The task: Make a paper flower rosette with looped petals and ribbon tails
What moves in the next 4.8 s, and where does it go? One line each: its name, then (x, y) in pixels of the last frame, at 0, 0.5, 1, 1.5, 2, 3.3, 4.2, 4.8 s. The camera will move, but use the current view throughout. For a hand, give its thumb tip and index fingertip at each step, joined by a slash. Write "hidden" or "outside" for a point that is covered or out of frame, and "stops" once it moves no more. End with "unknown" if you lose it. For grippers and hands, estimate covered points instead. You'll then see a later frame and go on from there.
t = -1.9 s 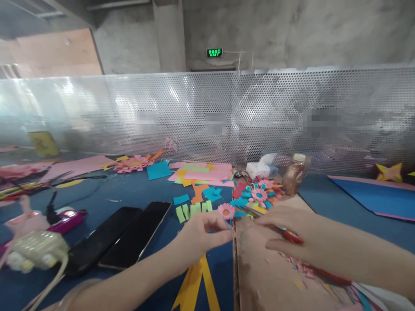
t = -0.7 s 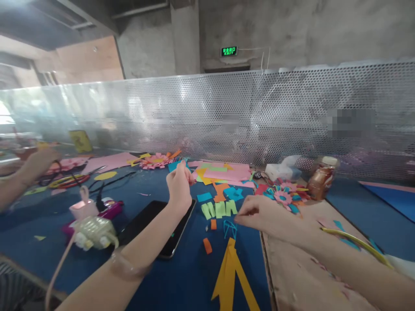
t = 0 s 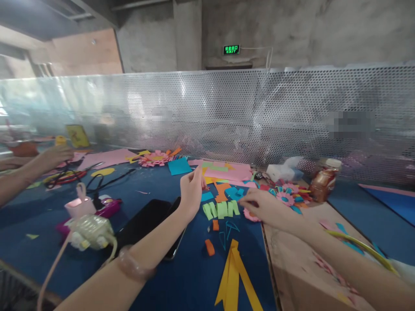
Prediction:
pink paper flower with blue leaves: (252, 214) (253, 214) (254, 217) (255, 228) (252, 241) (253, 246) (257, 249) (257, 249)
left hand: (202, 167)/(202, 186) (205, 169)/(203, 187) (210, 174)/(209, 191) (226, 193)/(225, 197) (223, 197)/(225, 200) (228, 196)/(232, 198) (222, 188)/(227, 192) (231, 203)/(226, 212)
right hand: (239, 203)/(238, 210) (250, 212)/(248, 207) (251, 209)/(251, 210) (252, 215)/(252, 219) (253, 229)/(251, 230) (254, 238)/(252, 236) (244, 202)/(233, 198) (242, 204)/(235, 206)

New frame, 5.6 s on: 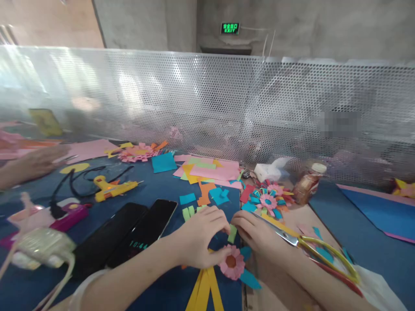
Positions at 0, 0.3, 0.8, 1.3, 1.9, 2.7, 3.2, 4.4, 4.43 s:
pink paper flower with blue leaves: (231, 262) (231, 261) (231, 262) (230, 262) (226, 258) (225, 257) (225, 257) (220, 242) (220, 242)
light green paper loop: (232, 233) (236, 235) (234, 238) (233, 236) (231, 235) (218, 233) stops
light green paper loop: hidden hidden hidden hidden hidden (214, 214) (214, 214) (206, 227) (206, 227)
left hand: (227, 247)/(229, 237) (226, 269)/(221, 241) (226, 265)/(220, 242) (226, 255)/(219, 247) (219, 248)/(216, 245) (210, 224)/(207, 223) (210, 237)/(210, 235) (203, 249)/(196, 242) (203, 248)/(197, 241)
right hand: (238, 226)/(228, 225) (241, 228)/(231, 228) (236, 232)/(237, 235) (237, 230)/(235, 229) (232, 229)/(227, 229) (239, 225)/(222, 217) (220, 208)/(214, 207) (227, 254)/(224, 237) (226, 254)/(224, 238)

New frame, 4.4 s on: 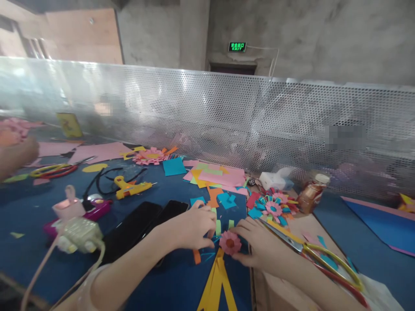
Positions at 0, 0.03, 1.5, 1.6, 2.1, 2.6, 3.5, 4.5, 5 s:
left hand: (214, 248)/(208, 241) (215, 247)/(210, 241) (218, 247)/(214, 248) (222, 250)/(217, 252) (207, 217)/(222, 217) (216, 225)/(219, 225) (233, 225)/(237, 218) (229, 223)/(230, 221) (217, 215)/(223, 215)
right hand: (236, 254)/(233, 239) (236, 254)/(233, 239) (234, 304)/(223, 286) (234, 304)/(224, 289) (243, 280)/(229, 273) (237, 281)/(227, 272) (231, 286)/(223, 256) (230, 279)/(219, 255) (228, 279)/(218, 254)

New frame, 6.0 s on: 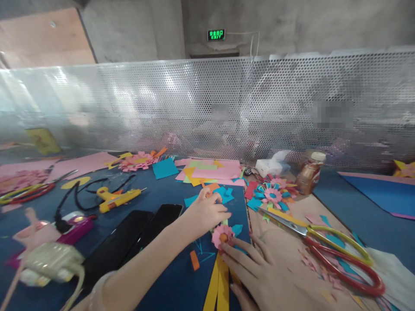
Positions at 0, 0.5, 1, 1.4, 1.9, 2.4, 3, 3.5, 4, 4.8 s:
light green paper loop: hidden hidden hidden hidden hidden (209, 213) (210, 209) (250, 239) (249, 241) (246, 242)
left hand: (226, 218)/(230, 216) (229, 220)/(231, 223) (211, 217)/(216, 217) (211, 218)/(210, 223) (211, 220)/(211, 221) (202, 206)/(206, 211) (201, 211)/(201, 210) (199, 209)/(203, 211) (224, 244)/(222, 239) (224, 243)/(220, 239)
right hand: (234, 279)/(219, 253) (233, 281)/(219, 254) (232, 281)/(219, 254) (233, 284)/(220, 256) (232, 282)/(219, 254) (220, 210)/(211, 210) (215, 201)/(209, 200) (266, 235)/(257, 238) (269, 240)/(250, 233) (262, 239)/(261, 246)

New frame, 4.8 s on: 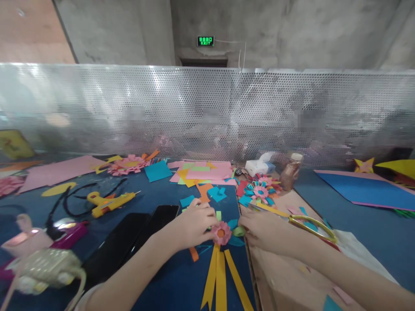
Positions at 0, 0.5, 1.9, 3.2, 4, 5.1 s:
light green paper loop: hidden hidden (207, 209) (230, 201) (230, 201) (230, 210)
left hand: (219, 235)/(216, 232) (215, 219)/(217, 217) (209, 216)/(206, 209) (226, 243)/(222, 243) (222, 229)/(223, 228) (208, 224)/(210, 218)
right hand: (252, 228)/(251, 233) (244, 231)/(247, 233) (210, 211)/(205, 212) (242, 232)/(241, 231) (239, 200)/(231, 196) (233, 205)/(224, 201)

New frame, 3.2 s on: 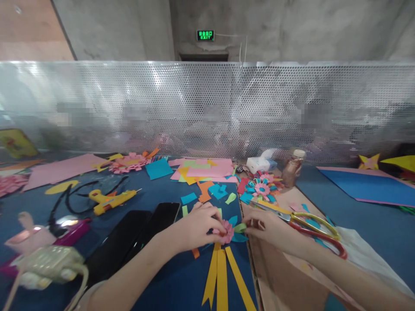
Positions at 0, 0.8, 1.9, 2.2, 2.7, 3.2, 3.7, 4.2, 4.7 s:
light green paper loop: hidden hidden (209, 221) (208, 221) (209, 224) (212, 218) stops
light green paper loop: (231, 199) (231, 199) (231, 208) hidden hidden hidden hidden hidden hidden
left hand: (227, 240)/(223, 241) (223, 227)/(224, 226) (209, 222)/(211, 215) (209, 222)/(209, 222) (210, 226)/(210, 225) (210, 215)/(212, 216) (209, 211)/(214, 212) (210, 211)/(217, 213) (210, 211)/(218, 214)
right hand: (244, 229)/(242, 229) (241, 197)/(232, 193) (234, 202)/(225, 199) (226, 208)/(214, 209) (225, 209)/(217, 209) (228, 211)/(222, 212) stops

